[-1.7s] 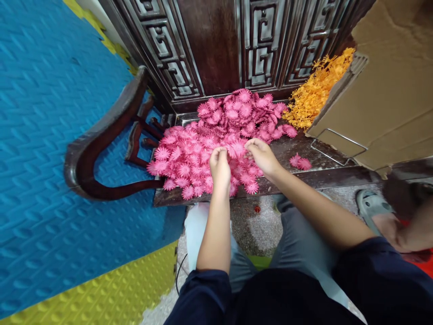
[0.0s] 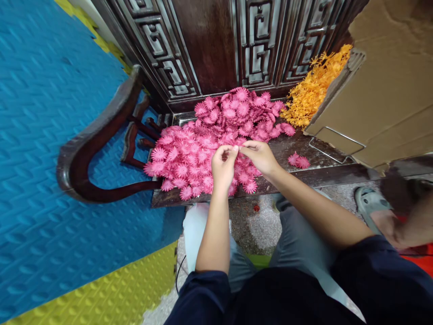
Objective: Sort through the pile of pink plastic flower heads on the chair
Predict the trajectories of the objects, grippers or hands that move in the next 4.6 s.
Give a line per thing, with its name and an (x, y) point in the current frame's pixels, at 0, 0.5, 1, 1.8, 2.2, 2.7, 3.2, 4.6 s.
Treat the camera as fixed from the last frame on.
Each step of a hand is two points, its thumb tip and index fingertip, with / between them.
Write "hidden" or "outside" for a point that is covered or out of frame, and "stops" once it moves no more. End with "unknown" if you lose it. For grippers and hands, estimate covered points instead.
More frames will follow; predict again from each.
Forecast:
stack of pink plastic flower heads: (237, 147) (239, 146) (240, 145) (238, 146) (237, 147) (244, 136) (240, 149) (235, 150)
left hand: (237, 147)/(236, 151) (239, 149)/(238, 148) (240, 150)/(240, 148) (238, 150)/(236, 149) (233, 147)/(230, 147) (208, 147)/(209, 151) (217, 147)/(210, 147) (207, 151)/(200, 148)
right hand: (237, 148)/(239, 150) (239, 146)/(241, 150) (240, 145)/(241, 151) (238, 146)/(239, 152) (239, 146)/(241, 150) (252, 137)/(253, 140) (246, 145)/(250, 149) (237, 148)/(238, 150)

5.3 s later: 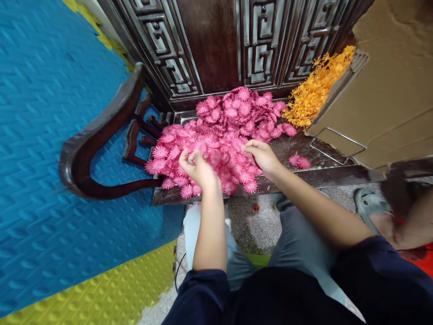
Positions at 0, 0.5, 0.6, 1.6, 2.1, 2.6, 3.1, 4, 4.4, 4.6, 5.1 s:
stack of pink plastic flower heads: (238, 146) (235, 147) (234, 148) (245, 152) (235, 151) (236, 147) (240, 145) (241, 144) (238, 145) stops
left hand: (198, 149)/(189, 149) (208, 150)/(199, 143) (222, 147)/(218, 142) (243, 154)/(241, 149) (227, 149)/(227, 144) (234, 149)/(232, 143) (239, 148)/(240, 149) (196, 150)/(201, 153) (212, 147)/(210, 143) (239, 148)/(238, 148) (238, 150)/(237, 153)
right hand: (242, 148)/(247, 153) (239, 150)/(245, 155) (238, 150)/(244, 155) (248, 135)/(246, 146) (239, 149)/(239, 151) (240, 147)/(241, 150) (239, 145)/(240, 151) (241, 141)/(247, 149) (240, 143)/(244, 151) (239, 145)/(242, 151) (238, 148)/(238, 150)

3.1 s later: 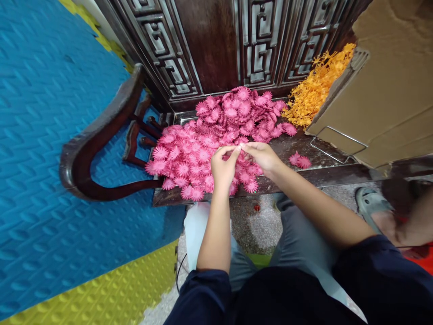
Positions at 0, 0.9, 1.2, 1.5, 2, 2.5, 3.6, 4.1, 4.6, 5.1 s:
left hand: (239, 148)/(240, 148) (196, 150)/(200, 153) (212, 147)/(209, 143) (239, 148)/(238, 148) (238, 150)/(237, 153) (237, 149)/(235, 147) (236, 147)/(234, 146) (233, 146)/(233, 147) unknown

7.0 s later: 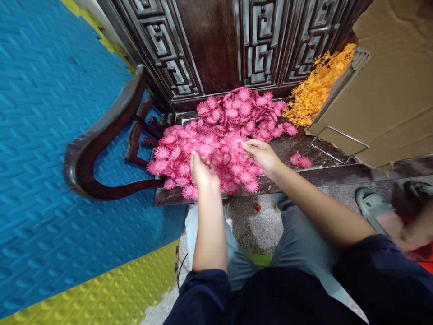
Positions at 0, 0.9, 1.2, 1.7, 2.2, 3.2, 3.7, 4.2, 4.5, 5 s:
left hand: (192, 145)/(199, 154) (233, 150)/(234, 149) (233, 148)/(234, 149) (233, 143)/(231, 152) (196, 142)/(201, 156) (218, 147)/(219, 152) (197, 149)/(192, 150) (235, 152)/(229, 146) (239, 154)/(242, 153) (239, 154)/(241, 149)

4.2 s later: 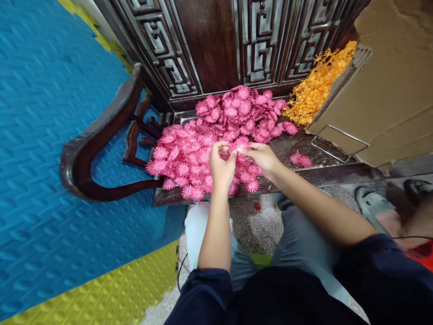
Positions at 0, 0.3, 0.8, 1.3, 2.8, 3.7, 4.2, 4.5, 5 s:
stack of pink plastic flower heads: (240, 145) (243, 145) (244, 145) (244, 144) (243, 145) (240, 148) (237, 149) (239, 147) (251, 147)
left hand: (235, 152)/(229, 146) (238, 153)/(242, 152) (239, 153)/(240, 149) (238, 152)/(242, 149) (240, 154)/(237, 146) (235, 151)/(236, 152) (232, 150)/(233, 151) (228, 149)/(229, 151) (188, 150)/(190, 151)
right hand: (236, 151)/(241, 150) (238, 149)/(245, 152) (238, 148)/(242, 150) (238, 148)/(241, 151) (241, 149)/(244, 151) (242, 147)/(244, 151) (239, 148)/(239, 151) (244, 147)/(244, 149) (253, 144)/(253, 145)

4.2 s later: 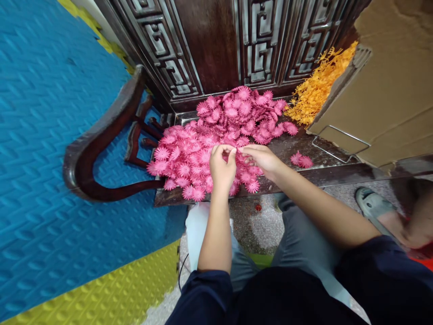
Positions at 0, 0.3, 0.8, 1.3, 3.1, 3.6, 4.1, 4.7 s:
stack of pink plastic flower heads: (238, 149) (240, 147) (252, 147) (235, 149) hidden hidden hidden hidden
pink plastic flower head: (297, 159) (297, 159) (297, 159) (297, 159) hidden (287, 164) hidden hidden
left hand: (233, 151)/(234, 151) (228, 149)/(230, 151) (189, 151)/(191, 151) (228, 147)/(223, 143) (209, 154)/(207, 149) stops
right hand: (239, 148)/(240, 152) (245, 148)/(245, 150) (253, 144)/(254, 146) (242, 152)/(243, 153) unknown

